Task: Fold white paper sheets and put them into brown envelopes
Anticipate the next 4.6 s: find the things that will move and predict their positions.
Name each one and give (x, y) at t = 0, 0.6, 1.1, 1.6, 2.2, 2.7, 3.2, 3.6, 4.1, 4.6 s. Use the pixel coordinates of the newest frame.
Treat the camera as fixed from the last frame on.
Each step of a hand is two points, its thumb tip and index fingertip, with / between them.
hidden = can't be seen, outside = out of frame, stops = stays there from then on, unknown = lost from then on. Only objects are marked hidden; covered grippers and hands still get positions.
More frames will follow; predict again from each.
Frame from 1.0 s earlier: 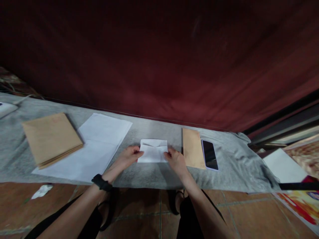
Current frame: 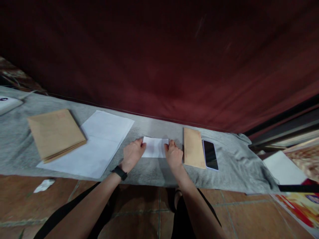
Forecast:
folded white paper: (155, 147) (154, 148) (152, 148) (156, 148) (157, 148) (155, 147) (155, 148) (155, 147) (156, 147) (156, 134)
left hand: (144, 144)/(141, 146) (144, 143)/(142, 142) (166, 157)/(164, 144) (159, 153)/(158, 143) (157, 153)/(155, 143) (152, 152)/(154, 142) (147, 150)/(147, 140) (146, 150)/(145, 140) (148, 149)/(146, 139) (152, 138)/(156, 135)
right hand: (167, 145)/(170, 144) (156, 150)/(160, 141) (160, 154)/(159, 143) (163, 151)/(163, 142) (169, 149)/(171, 140) (156, 154)/(156, 144) (161, 153)/(162, 143) (166, 150)/(167, 142) (166, 145)/(165, 145) (172, 137)/(167, 137)

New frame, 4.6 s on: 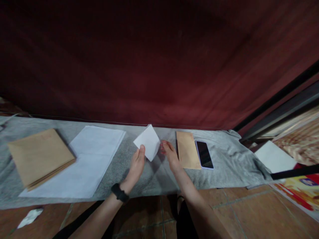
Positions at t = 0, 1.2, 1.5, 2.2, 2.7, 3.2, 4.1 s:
folded white paper: (148, 142) (151, 161) stops
left hand: (144, 147)/(149, 143) (139, 163)/(140, 155) (149, 161)/(149, 153) (154, 165)/(148, 152) (153, 166)/(149, 153) (151, 165)/(149, 153) (153, 185)/(153, 168)
right hand: (164, 143)/(160, 143) (147, 164)/(147, 154) (147, 166)/(146, 155) (156, 165)/(154, 154) (162, 164)/(163, 153) (152, 170)/(152, 158) (158, 166)/(157, 155)

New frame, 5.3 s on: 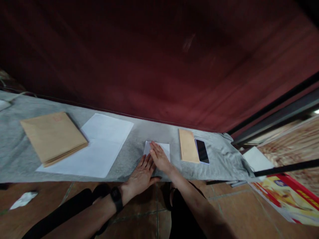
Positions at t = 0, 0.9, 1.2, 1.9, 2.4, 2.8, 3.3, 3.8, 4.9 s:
left hand: (158, 178)/(156, 161) (158, 163)/(158, 154) (169, 160)/(169, 149) (163, 156)/(164, 147) (153, 159)/(158, 147) (151, 158)/(152, 147) (150, 156)/(150, 146) (161, 168)/(160, 153) (153, 163)/(156, 152)
right hand: (150, 152)/(149, 145) (164, 157)/(166, 148) (167, 159)/(166, 149) (167, 159)/(166, 150) (154, 158)/(154, 147) (156, 157)/(157, 147) (161, 155)/(164, 146) (161, 156)/(164, 147) (158, 160)/(159, 150)

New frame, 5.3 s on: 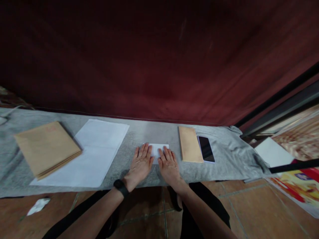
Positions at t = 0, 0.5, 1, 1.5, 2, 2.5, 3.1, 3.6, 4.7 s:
left hand: (152, 158)/(151, 148) (157, 157)/(160, 147) (156, 157)/(159, 147) (152, 156)/(155, 146) (150, 156)/(148, 144) (157, 162)/(158, 151) (153, 161)/(154, 150) (154, 161)/(156, 150) (154, 156)/(152, 146)
right hand: (160, 160)/(160, 150) (162, 158)/(162, 148) (159, 156)/(160, 146) (157, 157)/(159, 147) (158, 156)/(163, 146) (160, 156)/(164, 146) (167, 156)/(167, 146) (160, 160)/(160, 150) (163, 157)/(166, 147)

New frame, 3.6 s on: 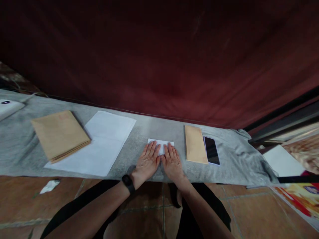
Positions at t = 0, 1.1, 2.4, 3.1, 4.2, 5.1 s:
left hand: (158, 157)/(160, 146) (158, 152)/(157, 142) (150, 147)/(147, 138) (148, 144)/(149, 143) (149, 150)/(154, 149) (162, 159)/(155, 144)
right hand: (164, 157)/(165, 146) (167, 154)/(170, 145) (173, 149)/(172, 152) (174, 147)/(172, 144) (159, 155)/(158, 146) (164, 155)/(166, 145)

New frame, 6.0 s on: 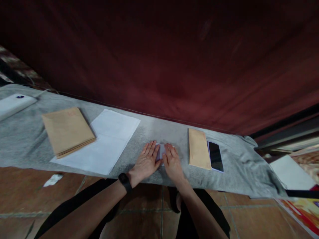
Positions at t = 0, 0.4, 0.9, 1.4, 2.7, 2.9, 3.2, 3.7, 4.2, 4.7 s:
left hand: (162, 160)/(160, 146) (158, 159)/(161, 148) (160, 159)/(161, 148) (161, 160)/(160, 148) (150, 158)/(152, 145) (150, 158)/(152, 146) (150, 157)/(152, 146) (150, 157)/(152, 146) (149, 155)/(151, 146) (157, 168)/(157, 156)
right hand: (165, 155)/(163, 146) (161, 157)/(161, 147) (163, 158)/(164, 147) (166, 158)/(168, 148) (172, 158)/(174, 148) (172, 158)/(174, 148) (174, 157)/(176, 147) (158, 163)/(159, 152) (159, 160)/(160, 150) (159, 159)/(160, 150)

